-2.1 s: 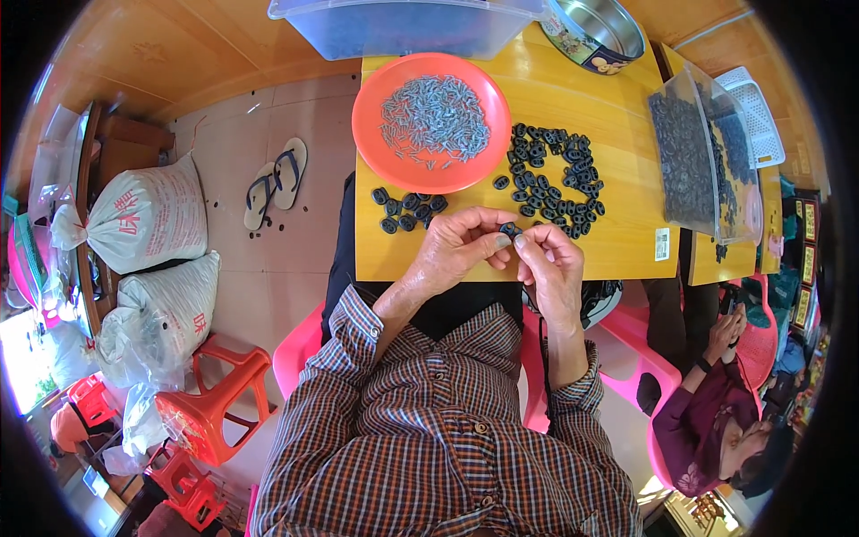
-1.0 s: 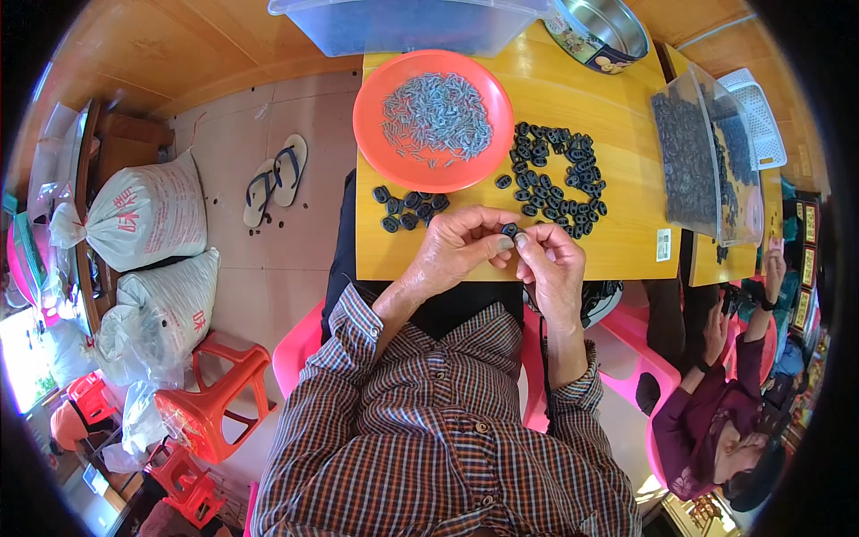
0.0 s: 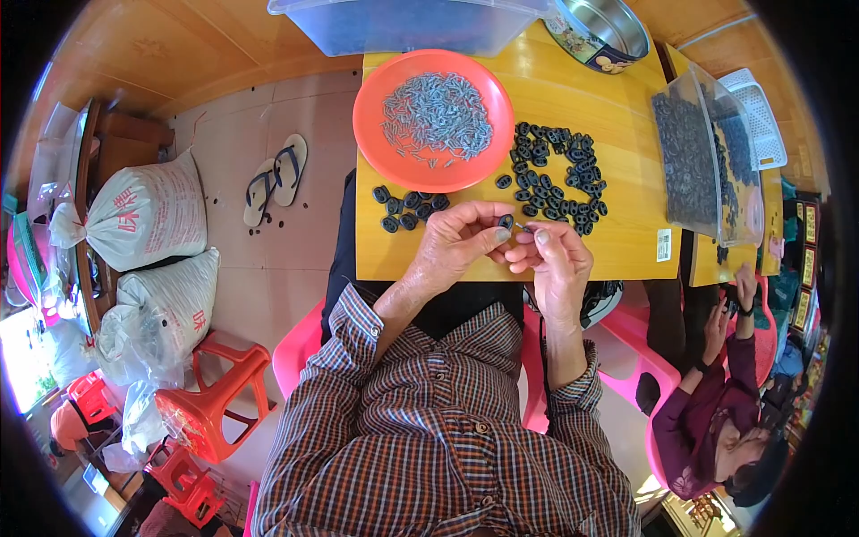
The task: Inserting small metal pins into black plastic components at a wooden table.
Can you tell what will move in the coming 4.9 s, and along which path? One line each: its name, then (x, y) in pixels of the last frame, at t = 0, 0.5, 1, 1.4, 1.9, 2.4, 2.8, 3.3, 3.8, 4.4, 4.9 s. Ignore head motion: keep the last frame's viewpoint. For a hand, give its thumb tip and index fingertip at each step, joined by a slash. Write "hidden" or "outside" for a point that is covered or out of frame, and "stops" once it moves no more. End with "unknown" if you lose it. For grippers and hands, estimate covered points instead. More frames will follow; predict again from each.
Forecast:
black oval plastic housing: (505, 222) (507, 223) (507, 225) (510, 229) (507, 230) (509, 234) (509, 238) (510, 246) (513, 237) stops
left hand: (502, 233)/(508, 212) (501, 233)/(510, 210) (502, 236)/(511, 214) (505, 240)/(513, 218) (500, 238)/(510, 218) (503, 241)/(515, 220) (503, 243)/(516, 225) (504, 251)/(516, 236) (507, 248)/(515, 228) (501, 245)/(515, 226) (499, 242)/(512, 227)
right hand: (538, 233)/(533, 225) (529, 240)/(536, 229) (527, 239)/(533, 229) (525, 240)/(529, 228) (522, 241)/(522, 229) (523, 242)/(525, 232) (520, 245)/(523, 234) (519, 250)/(525, 244) (526, 245)/(527, 233) (521, 248)/(525, 228) (518, 250)/(524, 230)

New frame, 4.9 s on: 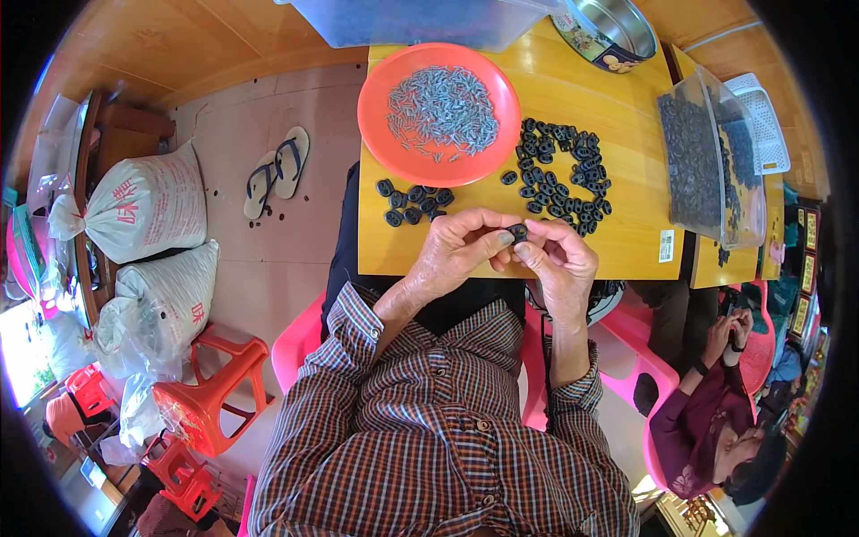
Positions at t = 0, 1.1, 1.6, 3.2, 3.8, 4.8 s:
left hand: (504, 238)/(516, 224) (508, 241)/(522, 222) (498, 237)/(512, 221) (490, 231)/(502, 216) (491, 232)/(501, 214) (494, 242)/(507, 222)
right hand: (522, 247)/(529, 227) (527, 244)/(531, 225) (523, 243)/(523, 222) (521, 243)/(517, 249) stops

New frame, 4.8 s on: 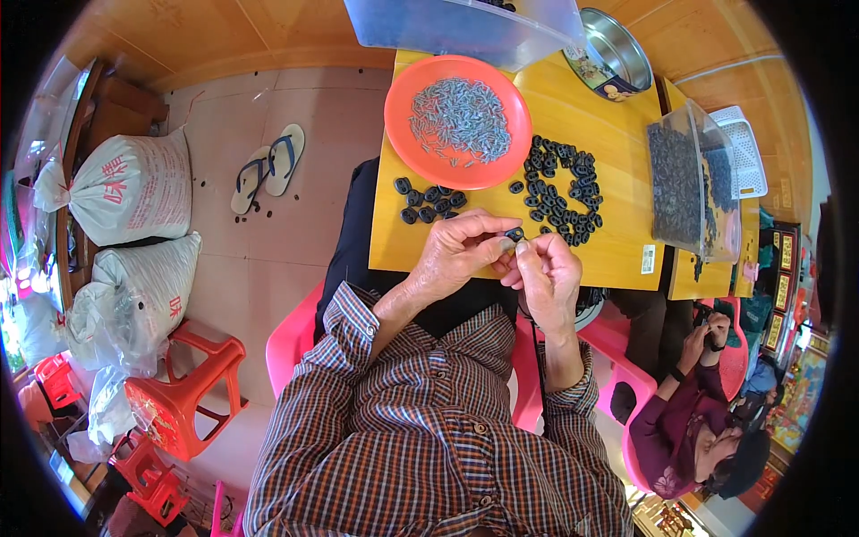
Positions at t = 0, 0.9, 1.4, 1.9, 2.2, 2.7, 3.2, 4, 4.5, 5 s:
black oval plastic housing: (513, 235) (511, 233) (511, 234) (511, 235) (512, 238) (516, 242) (512, 248) (364, 177) hidden hidden
handful of assembled black plastic components: (431, 203) (431, 203) (431, 203) (431, 203) (431, 203) (431, 203) (431, 203) (431, 203) (431, 203) (395, 202)
left hand: (503, 244)/(515, 226) (501, 241)/(513, 223) (501, 242)/(513, 223) (502, 244)/(514, 226) (503, 245)/(515, 228) (506, 251)/(517, 231) (510, 254)/(517, 242) (353, 171)/(366, 170) (373, 168)/(386, 151) (369, 168)/(387, 150)
right hand: (522, 245)/(523, 255) (524, 246)/(519, 253) (523, 244)/(517, 253) (520, 243)/(518, 250) (519, 239)/(517, 251) (533, 245)/(522, 251) (525, 257)/(521, 262) (477, 224)/(466, 193) (454, 228)/(453, 174) (419, 224)/(424, 171)

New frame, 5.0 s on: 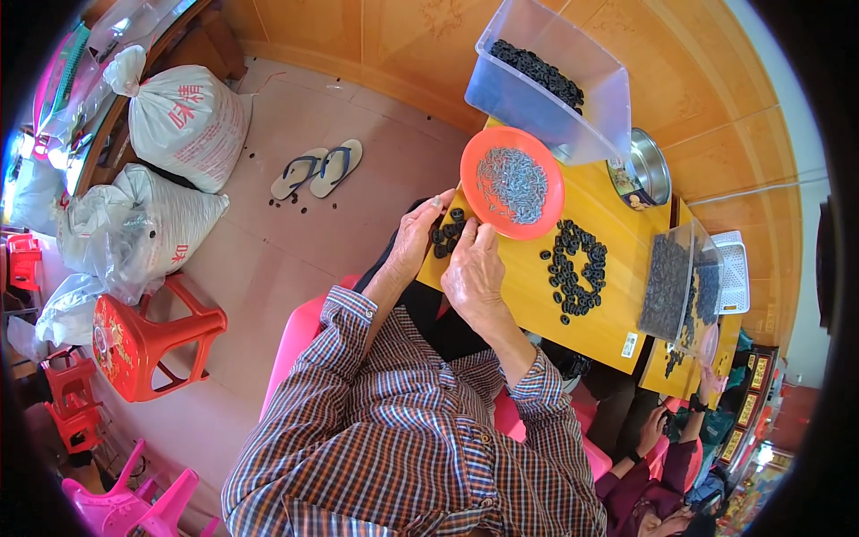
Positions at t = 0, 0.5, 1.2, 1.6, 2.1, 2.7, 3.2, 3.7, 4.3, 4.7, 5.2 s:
handful of assembled black plastic components: (447, 236) (424, 229) (405, 220) (469, 111) hidden hidden hidden hidden hidden hidden hidden
left hand: (437, 201)/(452, 192) (425, 202)/(443, 201) (403, 196)/(414, 200) (476, 82)/(485, 89) (525, 69)/(519, 55) (454, 214)/(449, 191) (507, 111)/(514, 93) (523, 129)/(517, 112) (507, 267)/(509, 258) (508, 278)/(512, 269) (506, 274)/(511, 266)
right hand: (459, 261)/(480, 219) (435, 241)/(449, 208) (424, 268)/(421, 249) (452, 293)/(448, 279) (472, 298)/(471, 289) (476, 295)/(477, 286) (481, 299)/(479, 287) (488, 306)/(488, 291) (560, 309)/(565, 304) (554, 292)/(562, 281) (553, 265)/(562, 255)

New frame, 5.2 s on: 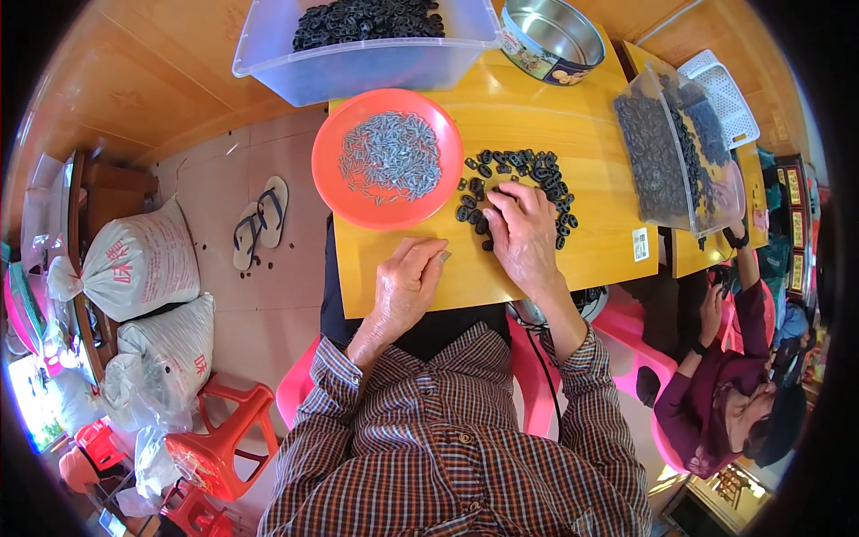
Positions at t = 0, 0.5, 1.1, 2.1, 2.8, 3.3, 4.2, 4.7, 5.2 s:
pile of black plastic shells: (521, 188) (519, 187) (533, 197) (510, 211) stops
left hand: (439, 255)/(440, 244) (424, 239)/(424, 231) (377, 222)/(392, 221) (395, 224)/(390, 217) (401, 228)/(395, 215) (400, 227)/(396, 222) (401, 211)/(392, 210) (404, 223)/(406, 223) (408, 233)/(419, 242)
right hand: (493, 213)/(496, 196) (483, 207)/(481, 186) (473, 221)/(467, 201) (506, 242)/(501, 229) (497, 255)/(494, 244) (476, 251)/(476, 239) (445, 238)/(442, 226) (427, 230)/(428, 225) (432, 243)/(431, 244)

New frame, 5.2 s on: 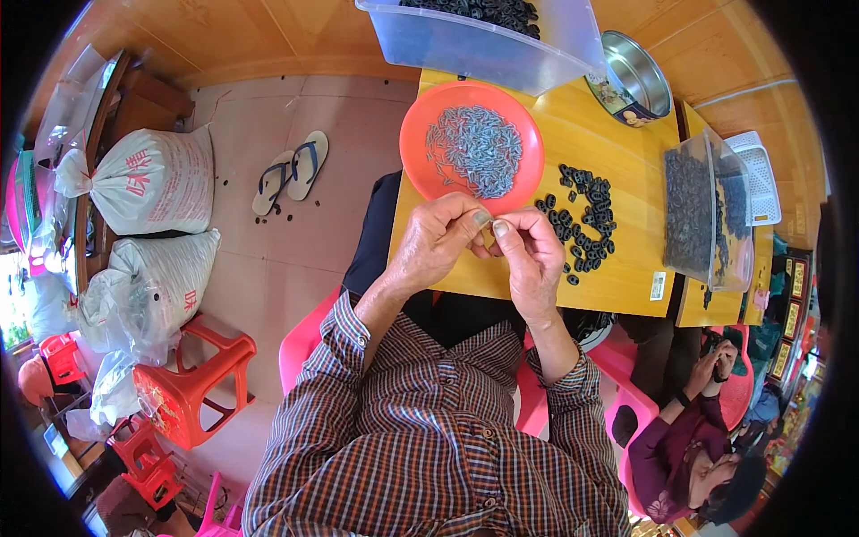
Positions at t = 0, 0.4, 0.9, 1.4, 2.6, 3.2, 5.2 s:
left hand: (480, 213)/(485, 225) (486, 222)/(486, 232) (485, 232)/(483, 236) (451, 188)/(455, 174) (453, 214)/(441, 189) (451, 219)/(449, 196) (487, 229)/(490, 212)
right hand: (502, 228)/(499, 229) (510, 230)/(505, 233) (502, 240)/(501, 241) (516, 192)/(520, 187) (540, 239)/(541, 230) (524, 231)/(526, 224) (520, 244)/(515, 249)

